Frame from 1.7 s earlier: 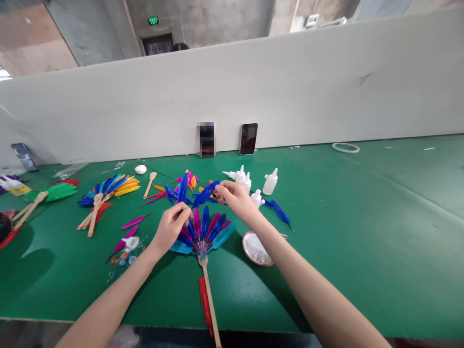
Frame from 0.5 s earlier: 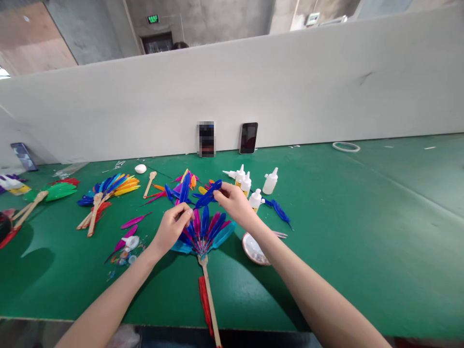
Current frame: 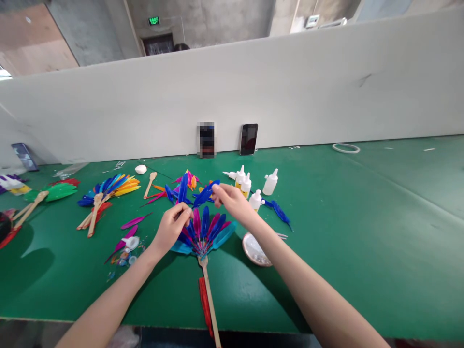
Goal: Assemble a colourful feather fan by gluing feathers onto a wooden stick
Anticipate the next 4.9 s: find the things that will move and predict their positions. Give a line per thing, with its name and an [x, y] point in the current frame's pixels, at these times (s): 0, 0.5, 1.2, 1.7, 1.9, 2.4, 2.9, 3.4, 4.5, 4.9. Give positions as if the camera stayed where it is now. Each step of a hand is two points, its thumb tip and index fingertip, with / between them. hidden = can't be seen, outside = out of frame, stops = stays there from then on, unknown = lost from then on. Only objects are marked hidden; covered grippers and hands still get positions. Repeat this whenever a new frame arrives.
right hand: [211, 187]/[215, 199] [215, 187]/[220, 195] [212, 193]/[217, 199] [216, 194]/[223, 199] [217, 194]/[224, 199] [215, 192]/[221, 199] [215, 193]/[226, 198] [215, 192]/[222, 199] [213, 185]/[213, 194] [207, 190]/[215, 200]

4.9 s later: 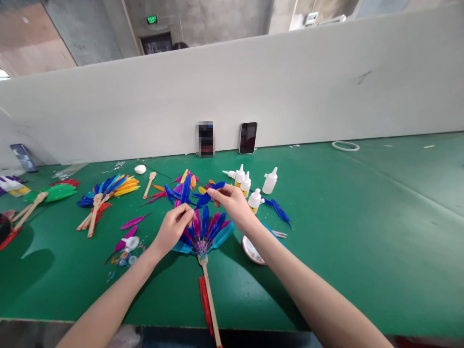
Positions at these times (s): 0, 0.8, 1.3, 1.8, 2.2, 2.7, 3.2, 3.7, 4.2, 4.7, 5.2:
blue feather: [209, 194] [206, 191] [204, 186] [175, 201] [173, 201] [165, 198] [157, 198] [157, 199] [172, 205] stops
blue feather: [186, 189] [188, 192] [185, 191] [173, 188] [171, 186] [163, 185] [144, 184] [145, 182] [169, 185] stops
left hand: [194, 209]/[192, 221] [198, 211]/[197, 222] [198, 210]/[197, 217] [187, 202]/[183, 214] [187, 202]/[184, 212] [178, 197]/[175, 211] [167, 194]/[168, 196] [168, 195]/[170, 197] [184, 205]/[185, 209] stops
right hand: [206, 189]/[214, 200] [191, 206]/[195, 210] [196, 201]/[203, 209] [193, 214]/[195, 217] [194, 211]/[193, 213] [200, 202]/[203, 209] [186, 217]/[192, 222] [163, 263]/[160, 260] [193, 212]/[191, 211] [193, 216]/[193, 219] [189, 220]/[193, 222]

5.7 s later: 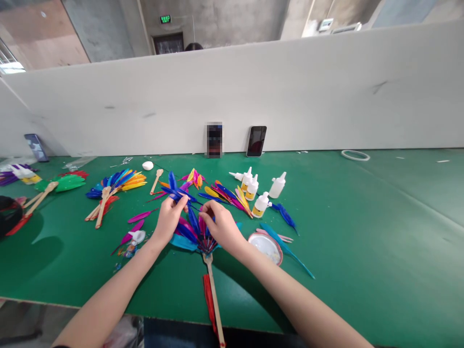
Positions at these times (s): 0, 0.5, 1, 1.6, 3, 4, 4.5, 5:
blue feather: [176, 194] [167, 193] [170, 193] [175, 194] [174, 194] [179, 196] [181, 196] [191, 208]
blue feather: [173, 183] [160, 180] [163, 180] [170, 179] [171, 186] [175, 180] [176, 180] [164, 183]
left hand: [188, 195]/[187, 204] [178, 191]/[178, 199] [181, 192]/[181, 201] [187, 194]/[186, 200] [185, 193]/[182, 201] [193, 197]/[192, 201] [193, 196]/[192, 199] [183, 188]/[186, 195]
right hand: [202, 212]/[205, 215] [179, 260]/[175, 262] [163, 271]/[174, 264] [204, 210]/[202, 212] [207, 210]/[206, 212] [168, 268]/[176, 271] [205, 206]/[205, 207] [213, 199]/[215, 203]

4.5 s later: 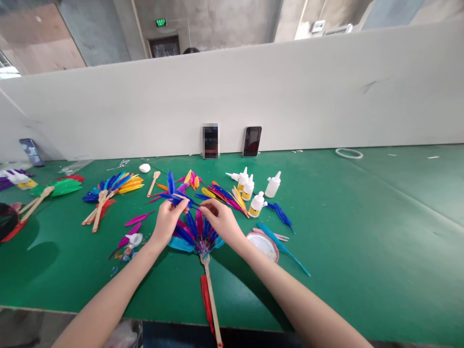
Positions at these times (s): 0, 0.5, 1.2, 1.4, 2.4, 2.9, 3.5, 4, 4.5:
blue feather: [176, 198] [187, 210] [186, 195] [185, 193] [196, 207] [203, 211] stops
blue feather: [171, 183] [159, 185] hidden hidden hidden hidden hidden hidden hidden
white glue bottle with yellow label: [256, 205] [256, 205] [256, 205] [253, 204] [228, 191] [227, 195] [222, 194] [221, 197] [219, 199]
left hand: [188, 198]/[187, 201] [178, 190]/[181, 197] [198, 207]/[196, 215] [197, 205]/[197, 213] [201, 217]/[206, 224] [207, 224]/[208, 232] stops
right hand: [201, 207]/[200, 208] [208, 200]/[210, 204] [266, 205]/[261, 198] [250, 213]/[248, 207] [229, 184]/[227, 185] [230, 184]/[223, 183] [220, 193]/[217, 187] [220, 195]/[218, 191] [217, 197]/[217, 191]

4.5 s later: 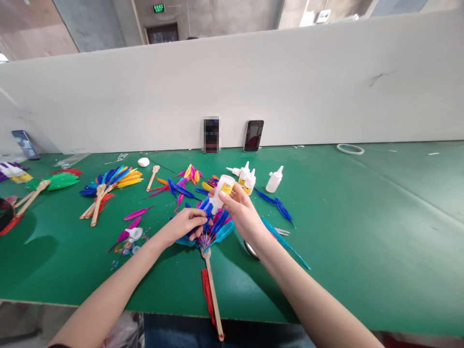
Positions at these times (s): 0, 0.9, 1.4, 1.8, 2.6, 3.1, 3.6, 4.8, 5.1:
blue feather: [205, 205] [206, 205] [206, 205] [206, 205] [201, 201] [202, 200] [194, 197] stops
white glue bottle with yellow label: [222, 192] [224, 191] [223, 192] [224, 192] [233, 186] [220, 194] [233, 187] stops
left hand: [211, 220]/[210, 227] [211, 219]/[211, 227] [211, 219]/[211, 227] [211, 219]/[212, 227] [208, 216]/[206, 224] [209, 216]/[206, 224] [199, 206]/[201, 214] stops
right hand: [219, 191]/[219, 185] [222, 188]/[218, 183] [219, 191]/[218, 187] [220, 191]/[218, 186] [228, 184]/[228, 181] [214, 196]/[215, 189] [226, 186]/[234, 182] [226, 185]/[235, 184] [228, 183]/[235, 180]

